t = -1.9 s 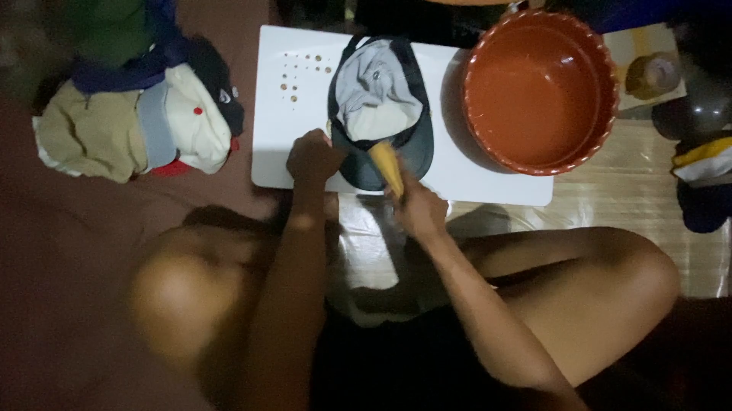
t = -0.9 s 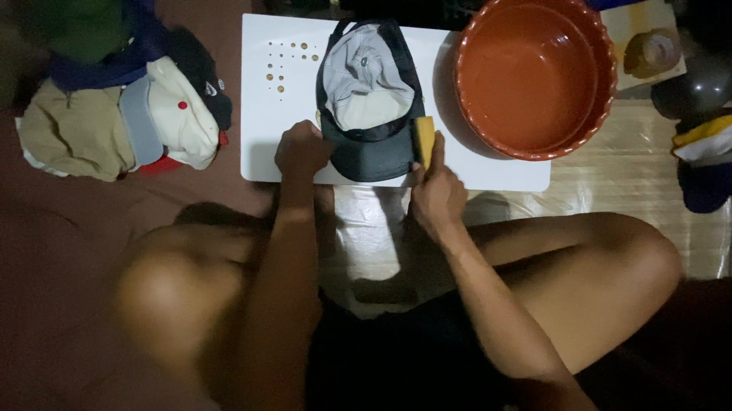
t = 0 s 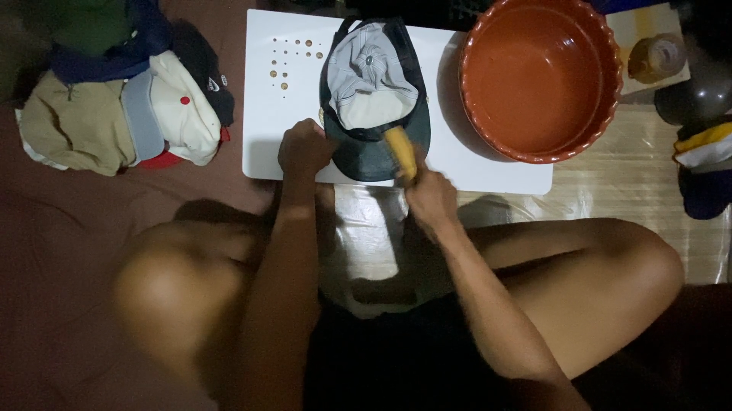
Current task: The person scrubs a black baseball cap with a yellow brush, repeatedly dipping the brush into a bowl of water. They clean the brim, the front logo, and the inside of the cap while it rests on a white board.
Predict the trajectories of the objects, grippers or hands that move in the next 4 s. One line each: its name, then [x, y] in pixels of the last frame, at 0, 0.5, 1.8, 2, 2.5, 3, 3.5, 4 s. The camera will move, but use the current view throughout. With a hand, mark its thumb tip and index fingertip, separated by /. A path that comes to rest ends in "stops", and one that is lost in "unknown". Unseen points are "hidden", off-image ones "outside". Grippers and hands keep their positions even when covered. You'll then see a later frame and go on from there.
yellow scrub brush: [401, 153] [378, 167] [387, 164] [424, 142] [396, 154] [353, 178] [366, 171] [390, 159]
left hand: [330, 136]/[320, 140] [334, 135]/[318, 139] [333, 140]/[322, 141] [329, 142]/[321, 142] [328, 141]/[322, 141] [323, 138]/[319, 137] [327, 148]/[321, 137] [330, 152]/[324, 140]
right hand: [403, 178]/[411, 159] [376, 184]/[390, 153] [381, 182]/[392, 153] [418, 170]/[431, 141] [399, 175]/[405, 149] [365, 206]/[367, 193] [384, 204]/[374, 156] [389, 190]/[399, 153]

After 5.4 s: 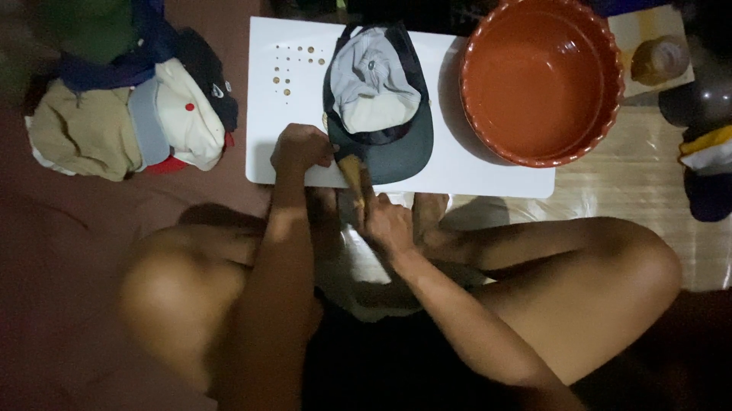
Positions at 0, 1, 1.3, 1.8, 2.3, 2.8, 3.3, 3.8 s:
yellow scrub brush: [353, 182] [437, 136] [355, 174] [356, 173] [357, 168] [361, 162] [355, 158] [353, 184]
left hand: [327, 154]/[317, 150] [332, 151]/[330, 151] [325, 146]/[328, 144] [332, 146]/[329, 144] [325, 147]/[322, 148] [334, 152]/[333, 145] [334, 149]/[329, 148] [327, 150]/[325, 145]
right hand: [357, 207]/[364, 184] [428, 162]/[453, 129] [365, 211]/[362, 167] [368, 207]/[375, 208] [364, 195]/[365, 162] [363, 187]/[371, 149] [358, 174]/[362, 144] [352, 205]/[360, 177]

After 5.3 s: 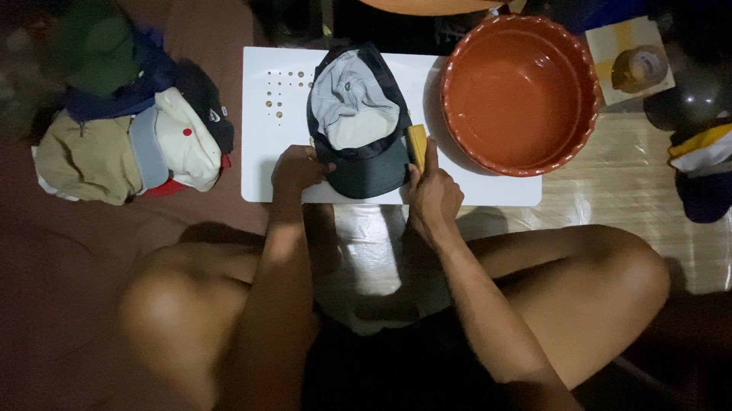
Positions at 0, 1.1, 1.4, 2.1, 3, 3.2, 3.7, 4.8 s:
yellow scrub brush: [417, 148] [404, 161] [360, 185] [350, 186] [404, 158] [344, 196] [377, 178] [376, 172]
right hand: [413, 168]/[432, 141] [403, 179]/[415, 156] [370, 210]/[369, 177] [364, 210]/[376, 208] [402, 181]/[416, 149] [350, 217]/[354, 188] [386, 208]/[391, 196] [377, 193]/[389, 165]

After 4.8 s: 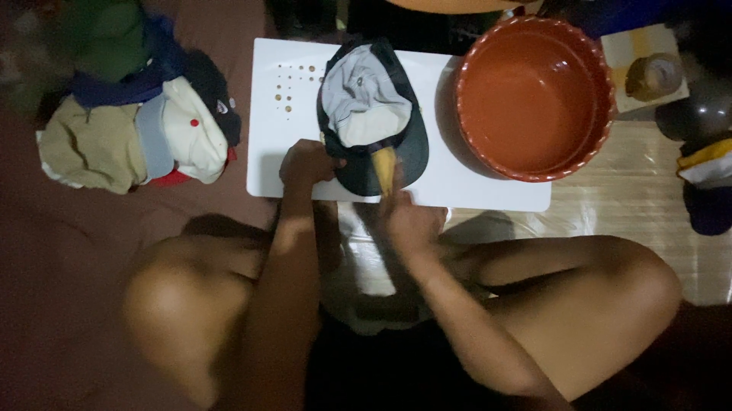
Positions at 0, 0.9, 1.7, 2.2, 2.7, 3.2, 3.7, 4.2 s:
black baseball cap: [372, 116] [368, 115] [370, 128] [361, 118] [367, 120] [367, 125] [342, 127] [375, 135]
yellow scrub brush: [384, 171] [421, 153] [431, 149] [417, 150] [393, 170] [437, 150] [426, 150] hidden
left hand: [333, 166]/[323, 162] [335, 154]/[328, 160] [408, 180]/[398, 171] [366, 147]/[347, 124] [365, 147]/[348, 126] [336, 126]/[311, 119] [312, 123]/[314, 91] [286, 116]/[307, 95]
right hand: [385, 193]/[398, 165] [414, 174]/[434, 144] [423, 162]/[446, 136] [412, 172]/[432, 137] [393, 189]/[405, 184] [436, 163]/[454, 155] [417, 167]/[430, 148] [453, 142]/[426, 111]

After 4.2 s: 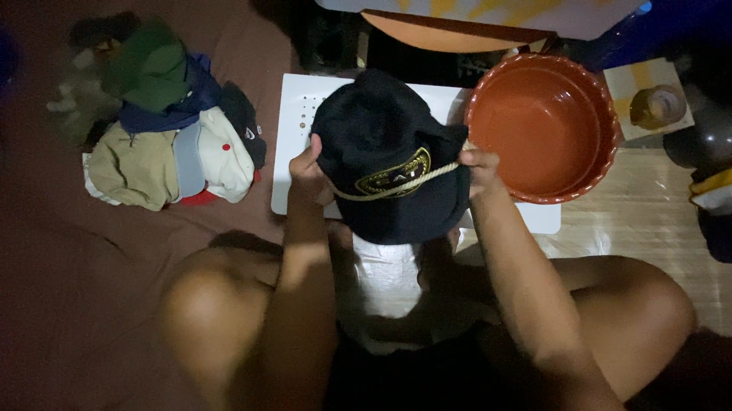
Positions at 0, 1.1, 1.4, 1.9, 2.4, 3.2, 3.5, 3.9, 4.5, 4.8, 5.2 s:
black baseball cap: [391, 158] [388, 175] [383, 170] [387, 168] [378, 164] [397, 161] [393, 166] [383, 161] [383, 162] [383, 156] [388, 156]
left hand: [310, 140]/[329, 121] [331, 134]/[338, 121] [319, 125]/[340, 114] [315, 116]/[341, 110] [317, 114]/[331, 120] [339, 118]/[351, 120] [344, 119]/[354, 124] [334, 110]/[323, 93] [359, 151]/[365, 132] [373, 149]/[368, 124] [373, 143]/[367, 137]
right hand: [464, 165]/[438, 136] [460, 133]/[425, 136] [445, 161]/[425, 133] [450, 127]/[436, 116] [455, 132]/[426, 124] [446, 127]/[436, 138] [455, 112]/[438, 125] [432, 99]/[423, 111] [414, 143]/[431, 122] [420, 123]/[424, 115] [422, 119]/[424, 111]

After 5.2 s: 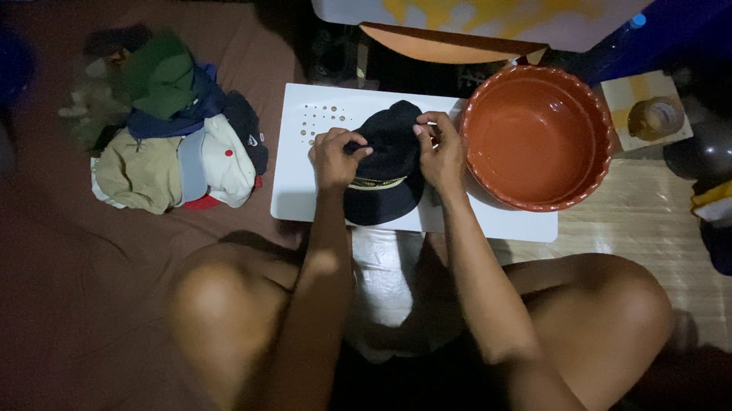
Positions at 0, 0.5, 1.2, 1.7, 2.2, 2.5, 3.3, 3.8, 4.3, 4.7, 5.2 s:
black baseball cap: [384, 162] [383, 165] [384, 167] [385, 166] [383, 173] [388, 171] [378, 158] [376, 153] stops
yellow scrub brush: [454, 192] [454, 192] [454, 192] [454, 192] [454, 192] [454, 192] [454, 192] [454, 192] [452, 180] [454, 168] [531, 103]
left hand: [370, 149]/[364, 144] [353, 118]/[357, 136] [382, 141]/[372, 114] [364, 133]/[365, 136] [351, 125]/[351, 142] [341, 116]/[345, 134] [331, 114]/[347, 113] [329, 136]/[327, 122] [366, 192]/[360, 183] [366, 185]/[355, 173] [363, 193]/[351, 169]
right hand: [417, 126]/[419, 119] [392, 148]/[401, 126] [409, 126]/[406, 127] [410, 116]/[404, 116] [399, 118]/[411, 118] [395, 115]/[410, 131] [405, 88]/[408, 107] [423, 160]/[419, 149] [446, 192]/[471, 181] [455, 188]/[470, 175] [536, 119]/[547, 124]

